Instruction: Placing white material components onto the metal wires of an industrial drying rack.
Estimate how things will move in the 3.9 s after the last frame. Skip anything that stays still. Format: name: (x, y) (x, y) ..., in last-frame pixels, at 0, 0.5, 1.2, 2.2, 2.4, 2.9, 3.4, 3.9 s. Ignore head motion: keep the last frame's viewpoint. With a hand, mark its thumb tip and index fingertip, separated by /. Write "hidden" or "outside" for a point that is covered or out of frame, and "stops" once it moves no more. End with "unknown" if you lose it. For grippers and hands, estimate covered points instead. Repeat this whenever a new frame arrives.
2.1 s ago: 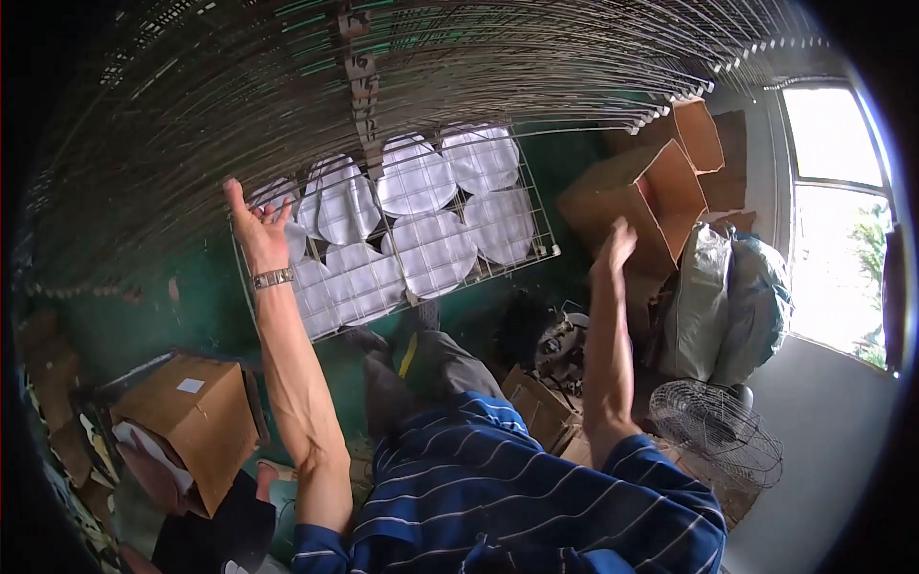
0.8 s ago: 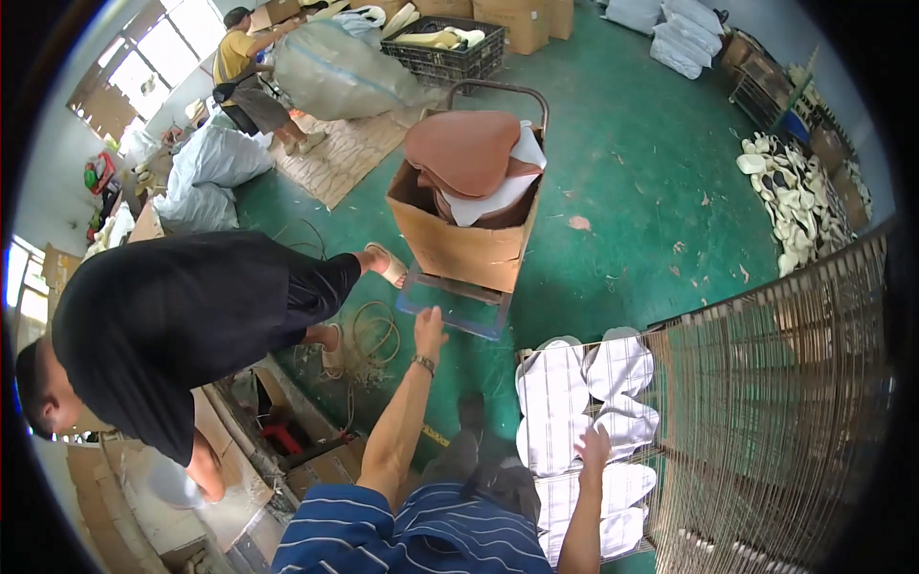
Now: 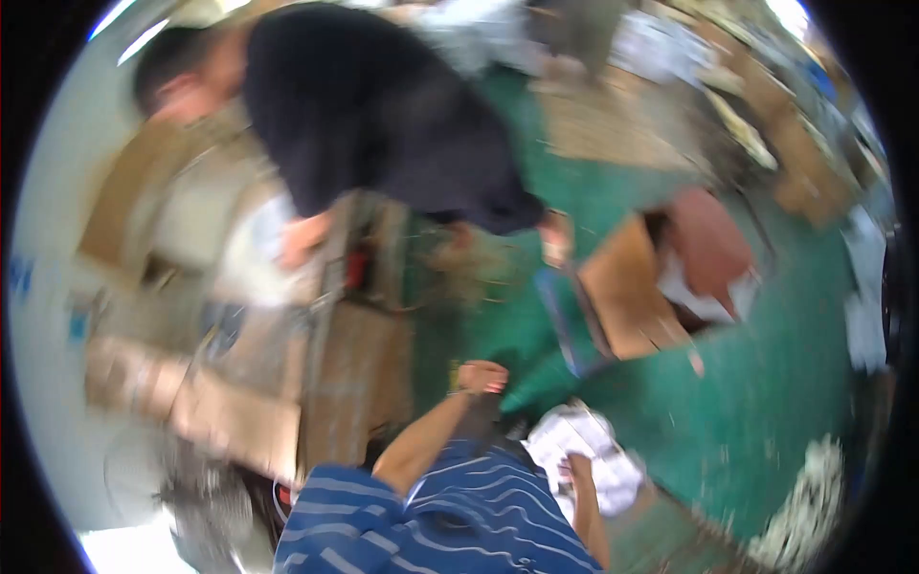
left hand: (503, 370)/(508, 370) (557, 325)/(564, 328) (461, 367)/(459, 370) (456, 386)/(458, 389) (460, 397)/(460, 397) (431, 383)/(436, 385) (425, 375)/(420, 376) (476, 355)/(477, 353)
right hand: (567, 455)/(565, 456) (678, 345)/(696, 352) (667, 332)/(678, 338) (676, 339)/(682, 339) (676, 335)/(690, 333) (584, 430)/(605, 421) (551, 458)/(568, 462) (513, 463)/(521, 465)

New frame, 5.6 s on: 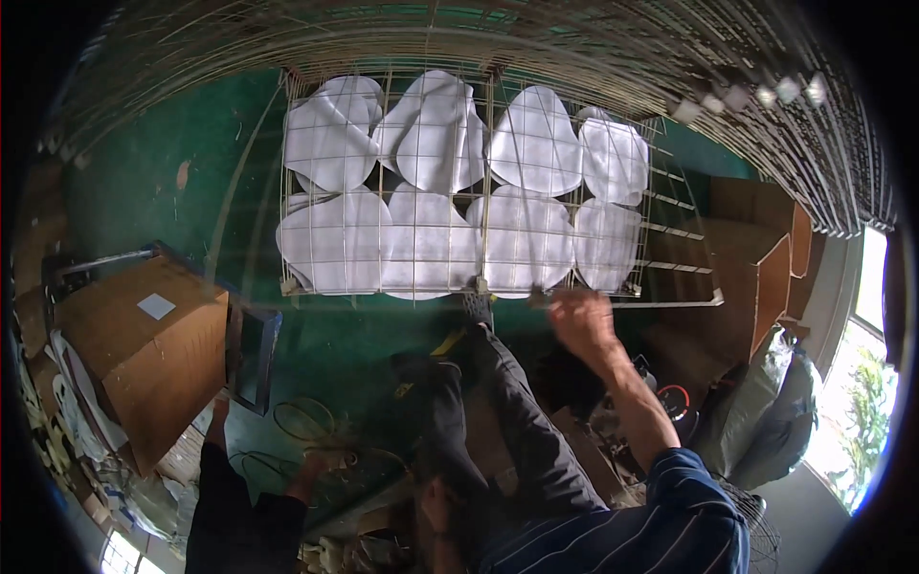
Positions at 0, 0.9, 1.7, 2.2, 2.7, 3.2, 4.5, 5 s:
wire rack shelf: (495, 215) (449, 204) (287, 218) stops
left hand: (437, 478)/(445, 475) (431, 297)/(428, 296) outside/(455, 2) (492, 55)/(465, 56) (386, 404)/(387, 401) (384, 499)/(383, 492) (389, 482)/(398, 477) (396, 508)/(421, 490)
right hand: (563, 306)/(564, 303) (666, 116)/(735, 98) (714, 270)/(738, 228) (638, 301)/(647, 254) (522, 282)/(510, 228) (357, 384)/(344, 337) (253, 324)/(256, 316) (163, 394)/(165, 378)

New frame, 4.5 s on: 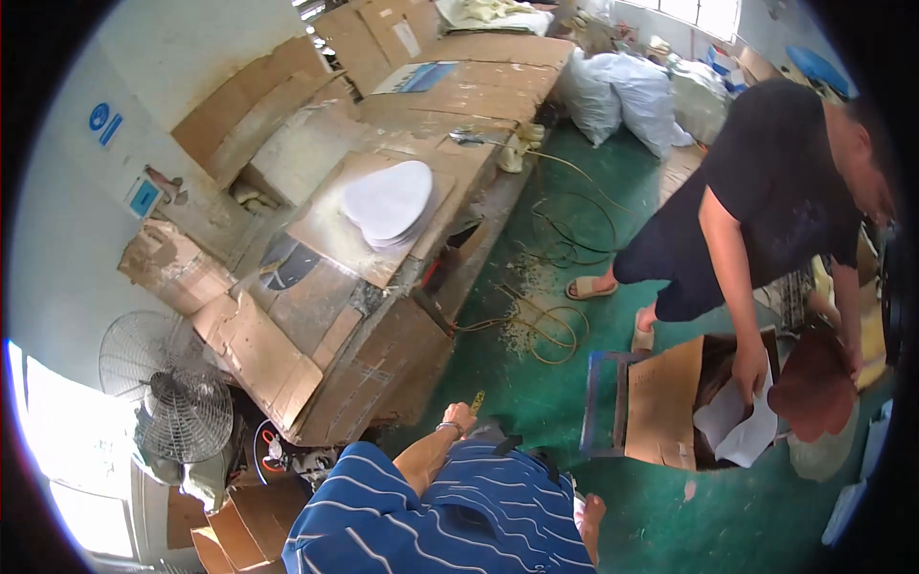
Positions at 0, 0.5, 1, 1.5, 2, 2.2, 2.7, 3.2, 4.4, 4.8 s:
left hand: (473, 419)/(467, 420) (462, 396)/(446, 412) (508, 398)/(500, 403) (513, 404)/(505, 401) (499, 410)/(494, 408) (499, 415)/(496, 419) (504, 421)/(505, 420) (469, 446)/(469, 449) (440, 408)/(440, 419) (474, 399)/(471, 403)
right hand: (584, 496)/(585, 493) (646, 473)/(646, 475) (679, 455)/(694, 453) (673, 458)/(692, 453) (671, 458)/(691, 452) (672, 458)/(688, 453) (678, 451)/(700, 447) (597, 359)/(604, 340) (554, 498)/(563, 496) (544, 498)/(547, 500)

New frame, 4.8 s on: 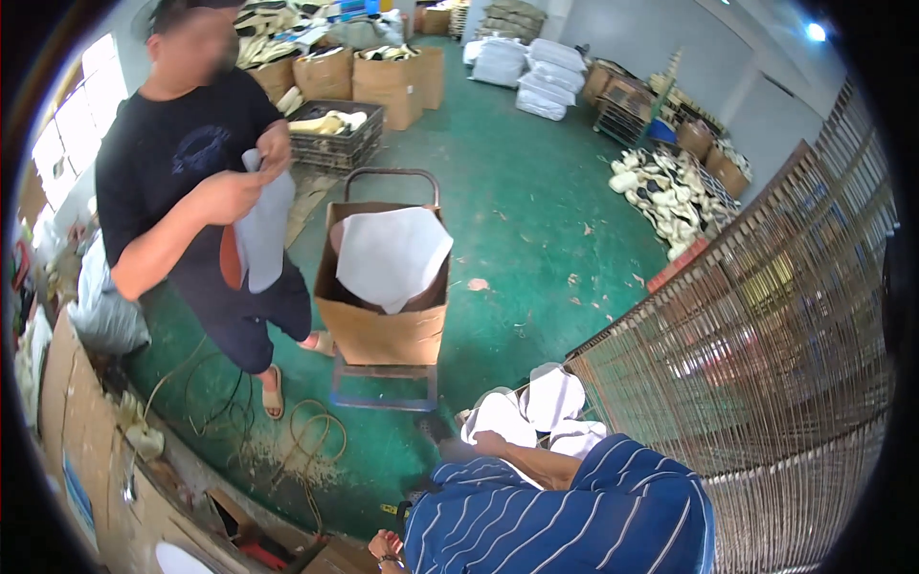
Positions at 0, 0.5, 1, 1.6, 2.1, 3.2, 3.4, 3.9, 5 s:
white-backed brown leather pieces: (392, 255) (392, 255) (397, 253) (401, 250) (391, 254) (404, 237) (400, 228) (395, 241) (345, 307)
left hand: (381, 526)/(385, 528) (376, 502)/(378, 503) (377, 443)/(379, 444) (389, 430)/(387, 432) (387, 426)/(385, 428) (388, 301)/(386, 302) (387, 274)/(382, 275) (371, 278)/(355, 286) (341, 377)/(361, 370)
right hand: (475, 449)/(477, 444) (464, 404)/(468, 408) (433, 265)/(450, 260) (435, 240)/(443, 239) (433, 230)/(440, 229) (447, 256)/(448, 259) (443, 232)/(442, 229) (442, 245)/(445, 246) (364, 310)/(351, 307)

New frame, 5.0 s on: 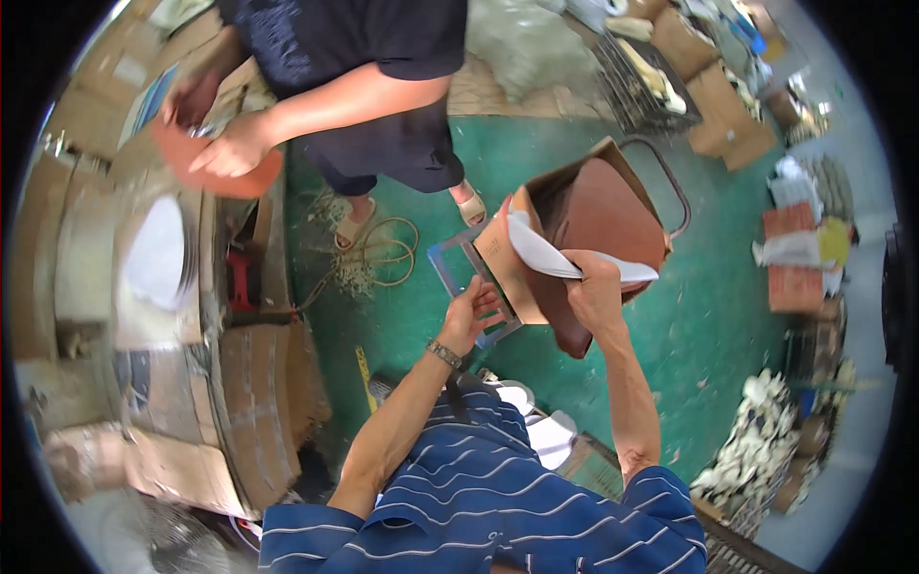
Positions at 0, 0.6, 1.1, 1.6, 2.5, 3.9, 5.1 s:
white-backed brown leather pieces: (574, 265) (283, 333) (236, 395) (198, 423) (155, 366) (163, 258) hidden
left hand: (475, 276)/(493, 287) (300, 374)/(302, 358) (253, 423)/(248, 407) (219, 434)/(232, 406) (174, 388)/(192, 367) (177, 294)/(180, 296) (257, 371)/(265, 371)
right hand: (570, 272)/(565, 256) (266, 322)/(272, 308) (191, 365)/(194, 356) (216, 481)/(211, 478) (143, 313)/(151, 317) (174, 233)/(174, 208) (408, 386)/(412, 386)

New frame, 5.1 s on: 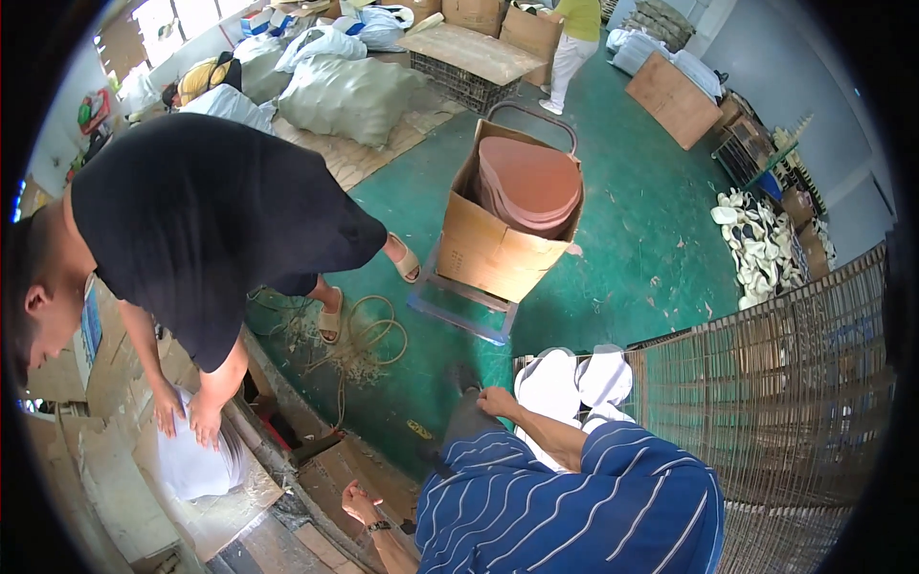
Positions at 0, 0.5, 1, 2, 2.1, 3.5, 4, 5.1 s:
open cardboard box on a trolley: (510, 215) (510, 215) (510, 215) (523, 196) (523, 194) (652, 159) (652, 159) hidden
left hand: (351, 484)/(358, 479) (423, 402)/(418, 407) (427, 417)/(429, 415) (438, 365)/(436, 356) (437, 365)/(435, 356) (416, 337)/(419, 344) (440, 328)/(437, 334) (409, 465)/(411, 463)
right hand: (479, 401)/(481, 401) (522, 354)/(522, 358) (516, 361)/(518, 364) (539, 272)/(551, 242) (539, 269)/(551, 240) (555, 329)/(561, 321) (534, 382)/(537, 384) (429, 218)/(428, 217)

